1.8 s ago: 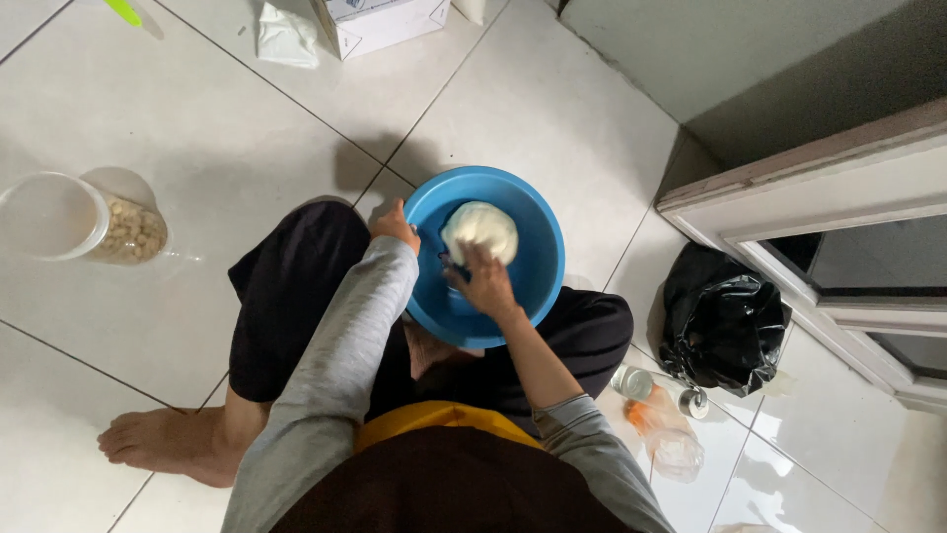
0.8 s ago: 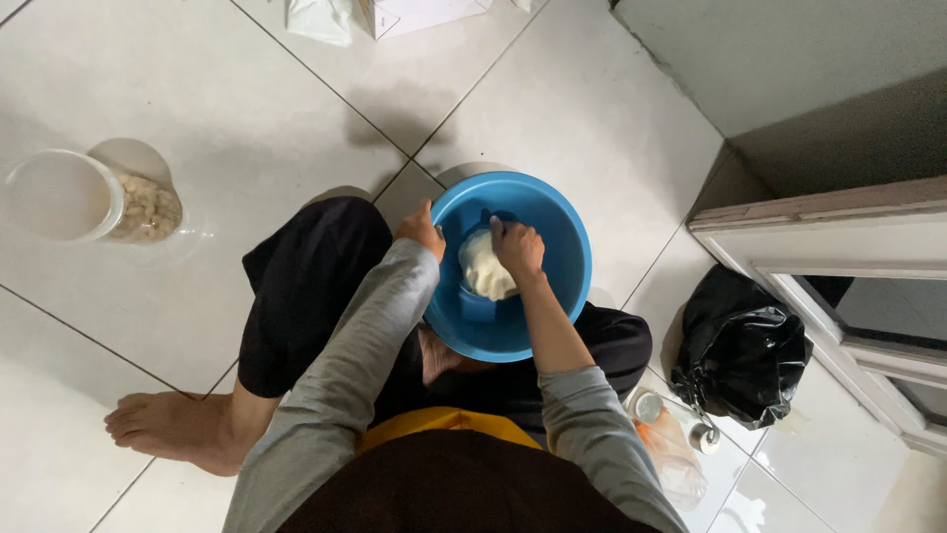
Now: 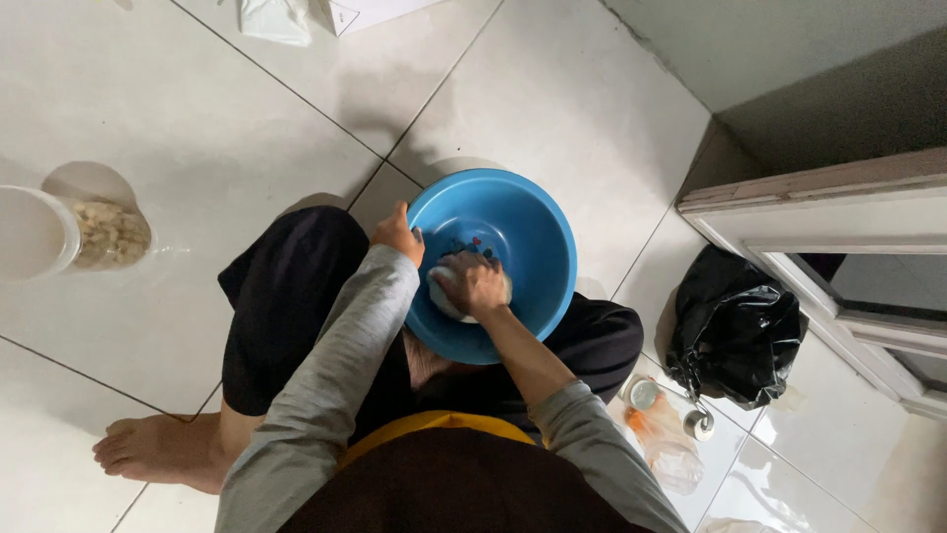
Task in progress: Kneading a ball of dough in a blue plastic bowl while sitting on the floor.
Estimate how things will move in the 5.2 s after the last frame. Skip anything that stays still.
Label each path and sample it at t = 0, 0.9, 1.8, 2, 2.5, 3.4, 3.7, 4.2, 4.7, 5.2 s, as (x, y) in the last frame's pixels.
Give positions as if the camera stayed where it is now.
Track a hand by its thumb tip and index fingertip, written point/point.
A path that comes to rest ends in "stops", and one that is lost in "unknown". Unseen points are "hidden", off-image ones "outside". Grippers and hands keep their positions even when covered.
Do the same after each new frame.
ball of white dough: (462, 287) (475, 306) (474, 319) (486, 313) (487, 247) (452, 290) (456, 297) (461, 258) (456, 302) (452, 293)
left hand: (415, 230)/(402, 207) (418, 229)/(405, 210) (417, 227)/(404, 207) (416, 227)/(402, 204) (415, 225)/(403, 205) (410, 230)/(399, 207) (409, 230)/(398, 208) (407, 229)/(392, 206) (414, 231)/(396, 209) (438, 200)/(421, 179)
right hand: (433, 273)/(442, 265) (446, 313)/(455, 288) (455, 332)/(468, 298) (478, 310)/(491, 286) (452, 302)/(459, 253) (453, 300)/(449, 276) (432, 317)/(445, 295) (445, 213)/(459, 205) (440, 310)/(447, 295) (433, 270)/(448, 265)

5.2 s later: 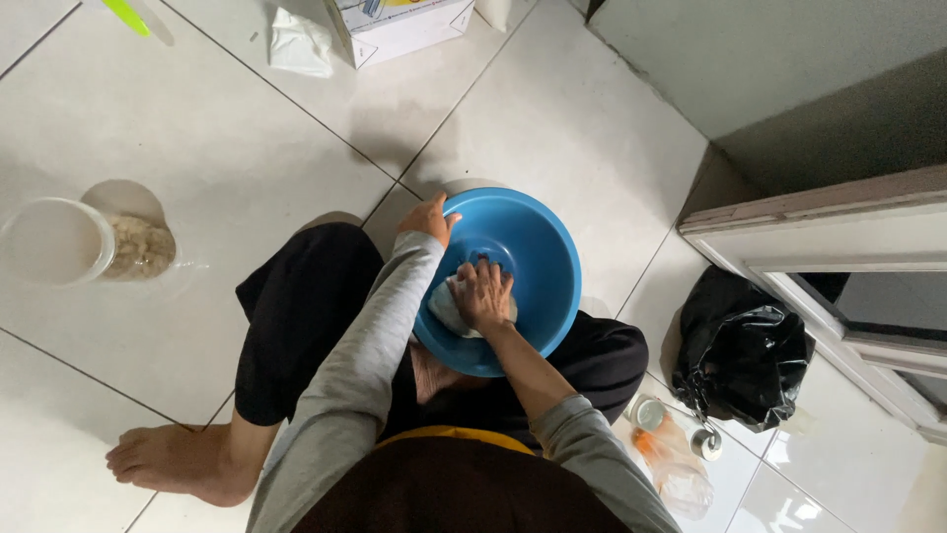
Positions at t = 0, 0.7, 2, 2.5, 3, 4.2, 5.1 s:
ball of white dough: (466, 303) (472, 299) (491, 274) (484, 278) (491, 275) (480, 280) (480, 278)
left hand: (454, 216)/(439, 197) (435, 231)/(429, 203) (440, 231)/(431, 207) (441, 234)/(430, 211) (443, 231)/(433, 209) (436, 233)/(426, 210) (435, 233)/(427, 211)
right hand: (448, 281)/(462, 277) (436, 274)/(450, 253) (505, 290)/(514, 279) (492, 294)/(496, 301) (508, 291)/(508, 277) (473, 282)/(476, 289) (514, 278)/(509, 275)

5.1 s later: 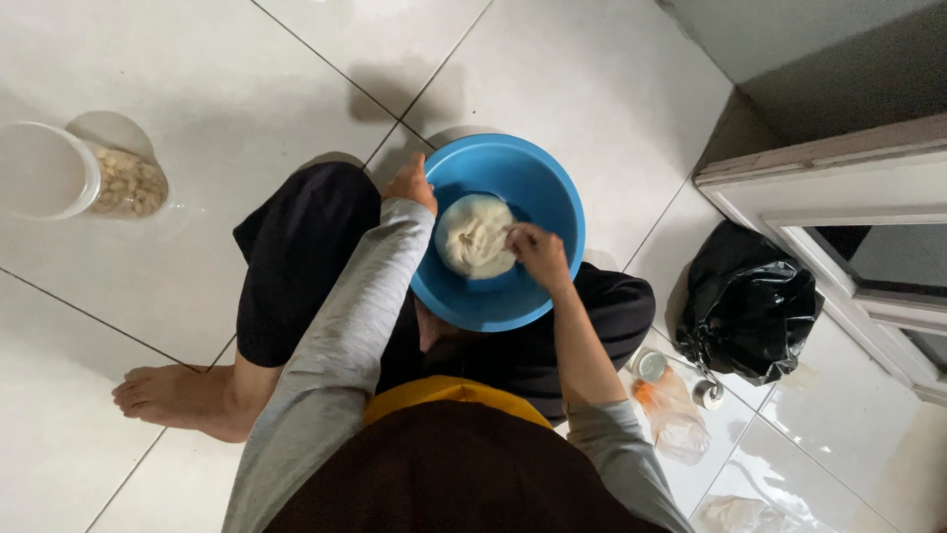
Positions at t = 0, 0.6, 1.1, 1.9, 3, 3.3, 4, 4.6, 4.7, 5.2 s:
ball of white dough: (476, 235) (465, 248) (465, 237) (463, 240) (474, 255) (470, 238) (477, 223) (476, 238) (473, 242) (471, 230)
blue plastic bowl: (494, 232) (492, 236) (487, 233) (488, 232) (487, 231) (488, 231) (486, 214) (496, 228) stops
left hand: (429, 185)/(421, 161) (426, 185)/(418, 159) (420, 184)/(414, 160) (419, 182)/(414, 157) (422, 183)/(417, 163) (422, 183)/(411, 160) (442, 150)/(421, 125) (422, 210)/(398, 188) (422, 211)/(400, 191) (418, 217)/(393, 196)
right hand: (512, 235)/(508, 232) (484, 266)/(483, 257) (448, 236)/(452, 236) (494, 235)/(493, 238) (490, 276)/(482, 283) (469, 248)/(470, 242) (540, 221)/(532, 207) (487, 238)/(486, 236) (471, 257)/(475, 254) (445, 235)/(451, 232)

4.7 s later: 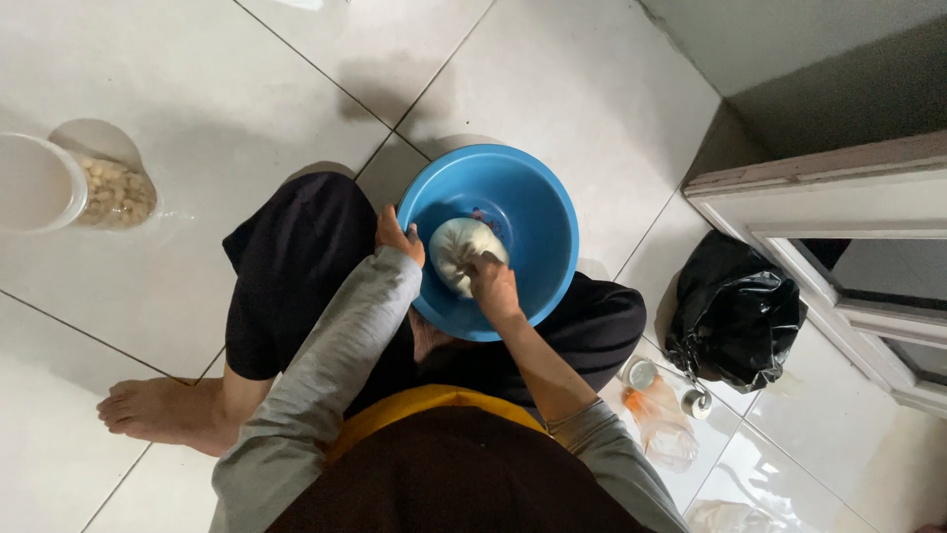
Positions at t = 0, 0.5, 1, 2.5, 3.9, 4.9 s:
ball of white dough: (466, 256) (464, 243) (467, 239) (463, 245) (455, 238) (507, 203)
blue plastic bowl: (487, 243) (485, 236) (488, 224) stops
left hand: (414, 225)/(393, 204) (411, 230)/(386, 210) (447, 161)/(426, 139) (421, 216)/(399, 196) (420, 217)/(400, 196) (411, 211)/(392, 187)
right hand: (463, 270)/(467, 267) (437, 248)/(443, 245) (519, 253)/(514, 237) (479, 265)/(469, 259) (433, 239)/(451, 197) (491, 214)/(519, 195)

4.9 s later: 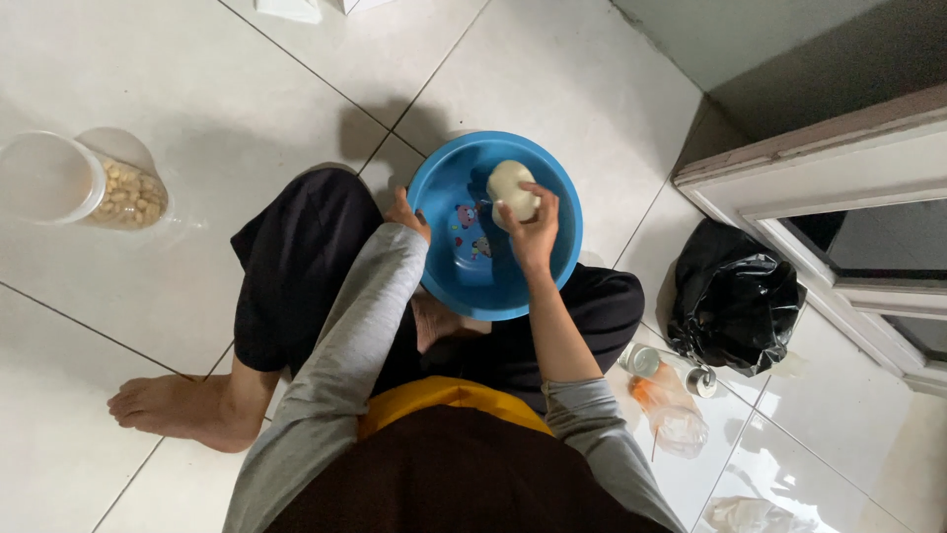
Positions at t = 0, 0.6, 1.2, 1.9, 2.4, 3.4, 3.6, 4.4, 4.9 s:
ball of white dough: (512, 194) (492, 208) (478, 254) (476, 231) (478, 261) (486, 235) (488, 237) (476, 259) (472, 227)
right hand: (497, 205)/(523, 186) (523, 161)/(518, 164) (459, 261)/(470, 244) (461, 187)/(470, 197) (450, 272)/(455, 238) (468, 278)/(455, 260) (480, 242)/(487, 251) (454, 279)/(462, 236) (459, 189)/(477, 200)

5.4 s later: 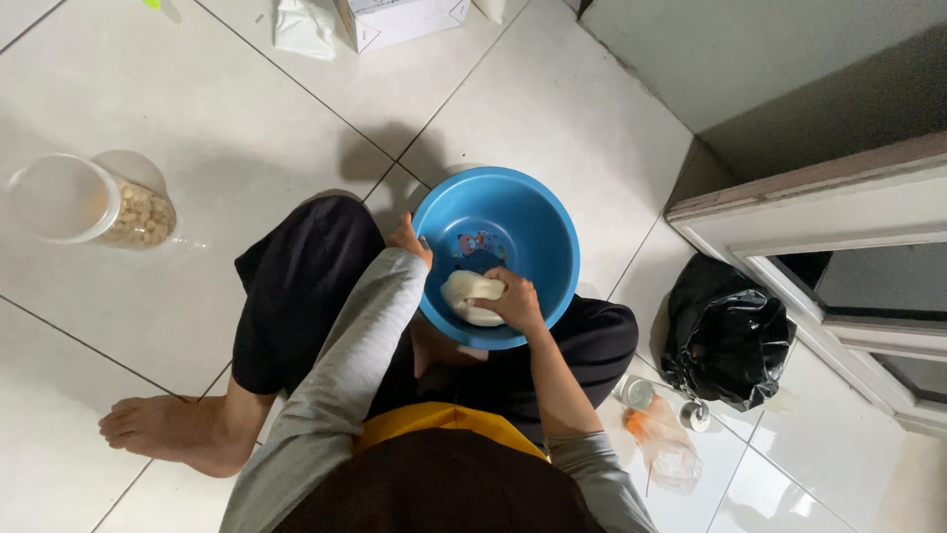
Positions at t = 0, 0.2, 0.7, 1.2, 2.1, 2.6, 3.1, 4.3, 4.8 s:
ball of white dough: (475, 296) (491, 255) (477, 248) (468, 260) (472, 268) (463, 288) (505, 277) (471, 260) (465, 279)
right hand: (468, 303)/(484, 279) (483, 260)/(504, 241) (478, 274)/(473, 267) (463, 234)/(471, 237) (466, 218)/(479, 210) (444, 296)/(460, 268) (527, 254)/(528, 253) (479, 236)/(478, 228) (432, 293)/(454, 250)

